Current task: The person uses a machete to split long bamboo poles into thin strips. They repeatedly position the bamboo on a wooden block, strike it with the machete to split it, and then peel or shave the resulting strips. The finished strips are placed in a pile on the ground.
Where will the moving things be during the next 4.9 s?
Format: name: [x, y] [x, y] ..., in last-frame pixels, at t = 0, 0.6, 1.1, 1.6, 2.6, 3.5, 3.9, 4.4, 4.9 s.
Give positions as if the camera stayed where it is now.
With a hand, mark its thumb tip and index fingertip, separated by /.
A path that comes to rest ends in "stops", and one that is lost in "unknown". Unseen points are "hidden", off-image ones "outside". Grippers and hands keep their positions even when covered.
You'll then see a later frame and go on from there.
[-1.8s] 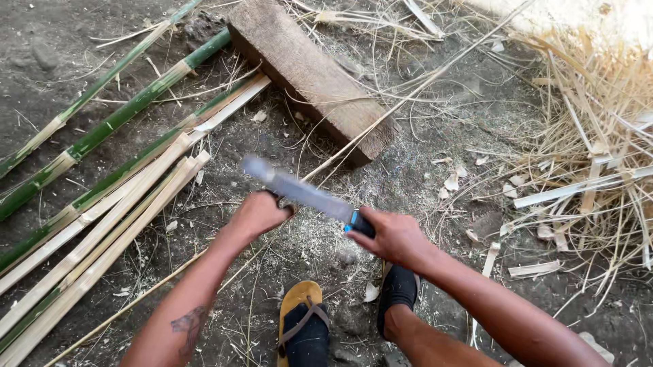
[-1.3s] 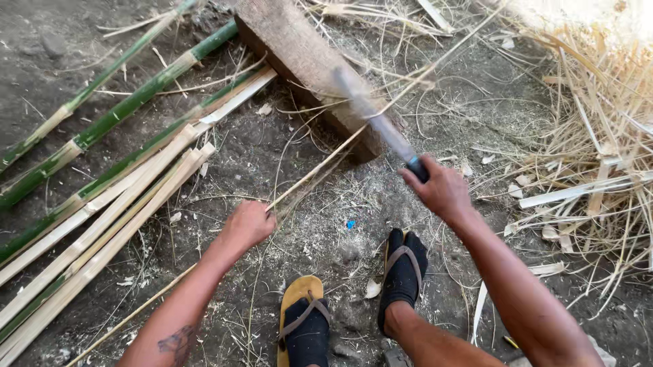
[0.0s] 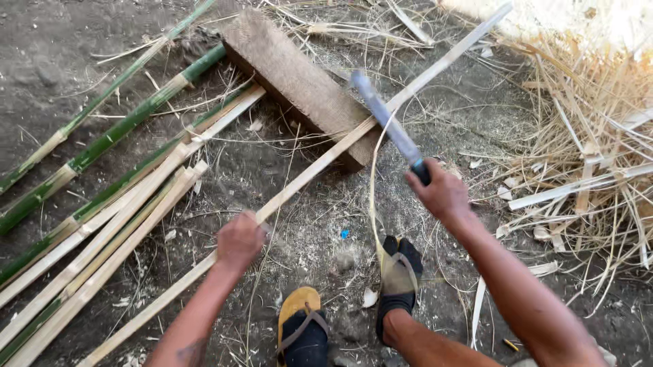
black-handled machete: [393, 129] [411, 125] [453, 87] [325, 183] [343, 170] [478, 72] [395, 138] [322, 194] [368, 142]
long pale bamboo strip: [261, 215] [248, 228] [241, 232] [281, 201] [246, 217] [225, 237] [259, 215] [281, 209] [254, 223]
left hand: [258, 219]/[252, 220] [237, 231]/[233, 239] [234, 244]/[236, 237] [288, 205]/[282, 215] [248, 219]/[238, 237] [219, 241]/[216, 252] [259, 219]/[260, 226] [282, 210]/[278, 216] [248, 232]/[245, 243]
right hand: [408, 174]/[424, 174] [417, 171]/[435, 172] [462, 139]/[480, 141] [357, 225]/[371, 209] [393, 202]/[404, 194] [473, 136]/[493, 139] [412, 190]/[427, 184] [358, 228]/[373, 216] [406, 190]/[419, 189]

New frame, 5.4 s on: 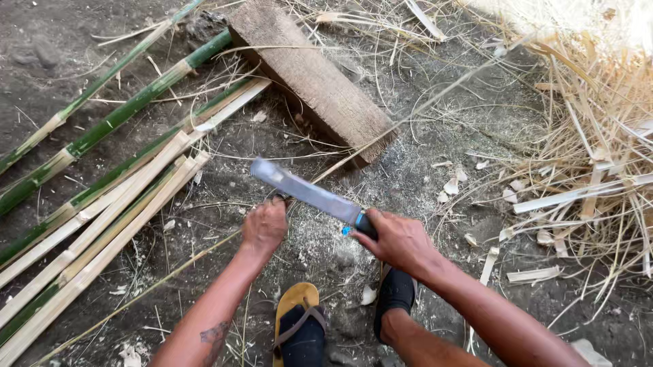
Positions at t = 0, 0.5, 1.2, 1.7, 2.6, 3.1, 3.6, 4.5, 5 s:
black-handled machete: [314, 197] [364, 147] [393, 122] [383, 119] [308, 197] [361, 168] [439, 211] [455, 225] [455, 225]
long pale bamboo strip: [281, 202] [263, 209] [273, 206] [254, 215] [249, 210] [241, 214] [212, 211] [117, 272] [152, 264]
left hand: [276, 199]/[274, 203] [254, 211]/[255, 218] [276, 207]/[274, 213] [267, 214]/[258, 221] [265, 201]/[261, 217] [261, 201]/[251, 216] [263, 71]/[279, 85] [130, 275]/[114, 260] [156, 279]/[136, 262]
right hand: [358, 227]/[373, 213] [390, 197]/[408, 190] [405, 171]/[419, 174] [411, 157]/[428, 153] [364, 216]/[378, 206] [407, 196]/[421, 180] [431, 207]/[440, 209] [435, 188]/[434, 172] [267, 185]/[251, 180]

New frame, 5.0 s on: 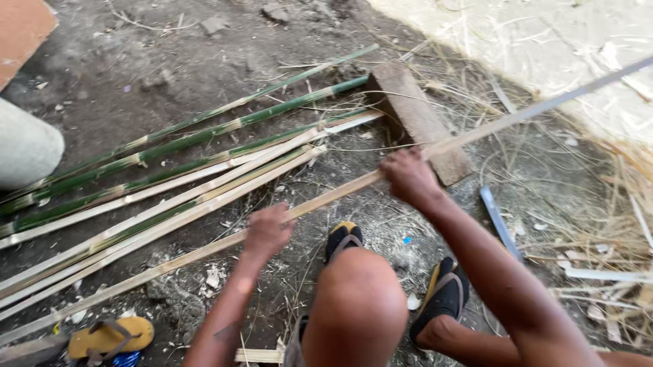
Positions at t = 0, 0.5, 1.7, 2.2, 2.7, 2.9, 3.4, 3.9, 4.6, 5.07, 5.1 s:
black-handled machete: [504, 230] [512, 212] [456, 166] [403, 173] [414, 173] [418, 173] [390, 148] [389, 157] [410, 151] [397, 167] [389, 167]
long pale bamboo strip: [296, 212] [373, 159] outside [354, 3] [279, 61] [281, 70] [303, 97] [276, 89] [291, 140] [275, 89] [274, 92]
left hand: [295, 223]/[286, 208] [372, 172]/[357, 174] outside [386, 32]/[392, 74] [369, 77]/[376, 113] [375, 78]/[383, 113] [399, 92]/[409, 122] [366, 84]/[379, 115] [402, 121]/[400, 147] [367, 88]/[371, 118] [367, 89]/[372, 119]
right hand: [394, 175]/[383, 170] [519, 222]/[538, 211] [428, 205]/[429, 200] [395, 217]/[408, 210] [415, 220]/[422, 209] [411, 219]/[419, 217] [406, 214]/[415, 206] [404, 215]/[409, 204] [407, 222]/[420, 215] [398, 217]/[406, 211] [398, 216]/[405, 211]

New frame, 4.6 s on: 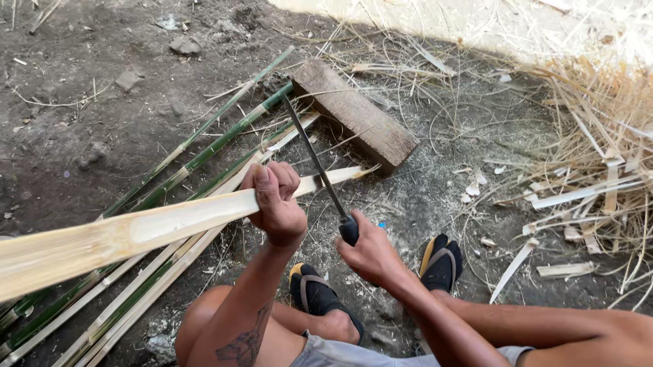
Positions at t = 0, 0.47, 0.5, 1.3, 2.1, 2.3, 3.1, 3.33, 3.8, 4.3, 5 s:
black-handled machete: [321, 171] [327, 183] [320, 185] [369, 146] [353, 148] [369, 154] [376, 164] [369, 161] [376, 150] [324, 135] [382, 164]
long pale bamboo strip: [168, 223] [140, 180] [140, 183] [163, 72] [170, 51] [170, 51] [165, 15] [150, 47] [152, 77] [150, 105] [143, 95]
left hand: [263, 171]/[277, 191] [226, 149]/[247, 171] [227, 149]/[248, 171] [269, 66]/[286, 89] [260, 57]/[277, 81] [262, 55]/[276, 80] [190, 24]/[182, 4] [166, 44]/[182, 31] [196, 63]/[236, 91] [204, 83]/[244, 111] [172, 71]/[218, 102]
right hand: [333, 242]/[344, 230] [341, 230]/[347, 222] [342, 230]/[347, 221] [371, 183]/[381, 173] [374, 193]/[378, 185] [375, 193]/[383, 187] [384, 201]/[387, 193] [379, 203]/[384, 194] [371, 194]/[383, 189] [332, 202]/[340, 195] [380, 194]/[386, 187]

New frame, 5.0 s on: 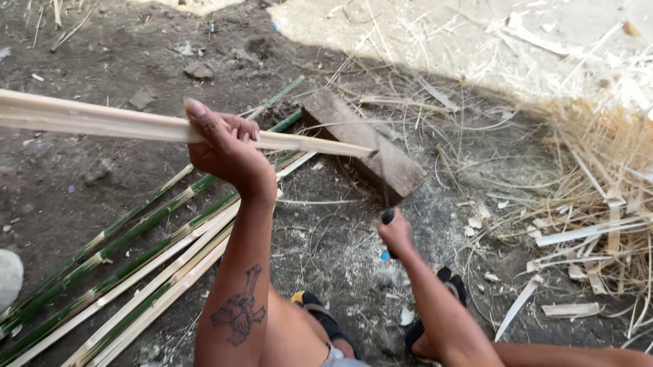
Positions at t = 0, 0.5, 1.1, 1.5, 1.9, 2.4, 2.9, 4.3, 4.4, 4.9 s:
black-handled machete: [385, 189] [350, 185] [338, 168] [374, 162] [381, 171] [385, 166] [378, 166] [373, 171] [348, 155] [377, 162]
long pale bamboo strip: [158, 127] [180, 144] [178, 135] [160, 119] [162, 114] [163, 116] [175, 98] [205, 72] [202, 73] [193, 71]
left hand: [188, 105]/[230, 134] [252, 131]/[270, 157] [220, 121]/[248, 147] [196, 106]/[229, 134] [198, 101]/[232, 129] [197, 101]/[235, 129] [214, 86]/[249, 114] [306, 99]/[290, 102] [308, 99]/[291, 104] [292, 96]/[276, 100]
right hand: [382, 220]/[388, 212] [359, 239]/[367, 232] [368, 230]/[371, 220] [392, 211]/[395, 203] [390, 214]/[395, 208] [386, 213]/[390, 205] [392, 216]/[396, 208] [376, 218]/[384, 227] [363, 225]/[374, 226] [376, 210]/[384, 217]

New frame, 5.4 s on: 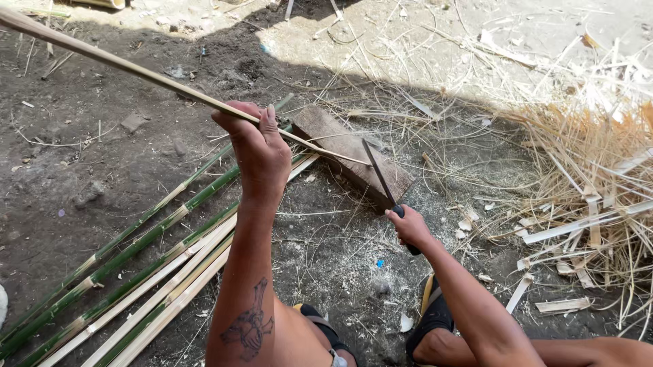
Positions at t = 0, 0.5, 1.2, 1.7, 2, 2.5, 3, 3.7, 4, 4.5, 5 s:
black-handled machete: [386, 190] [335, 165] [377, 175] [378, 185] [408, 195] [435, 186] stops
long pale bamboo strip: [179, 88] [194, 92] [183, 97] [179, 95] [169, 93] [93, 148] [246, 152] [209, 288] [166, 302] [109, 323] [120, 314]
left hand: [267, 106]/[252, 108] [289, 110]/[264, 108] [264, 108]/[241, 111] [261, 104]/[235, 106] [236, 92]/[214, 85] [179, 121]/[195, 120] [145, 148]/[195, 163] [165, 316]/[175, 312] [143, 308]/[153, 300] [121, 310]/[92, 323] [172, 251]/[161, 236]
right hand: [385, 216]/[393, 222] [353, 221]/[362, 225] [375, 210]/[385, 215] [381, 208]/[389, 211] [404, 219]/[414, 221] [362, 200]/[349, 191] [412, 153]/[408, 165] [293, 199]/[296, 207] [214, 257]/[216, 264] [253, 253]/[255, 256] [253, 268]/[258, 272]

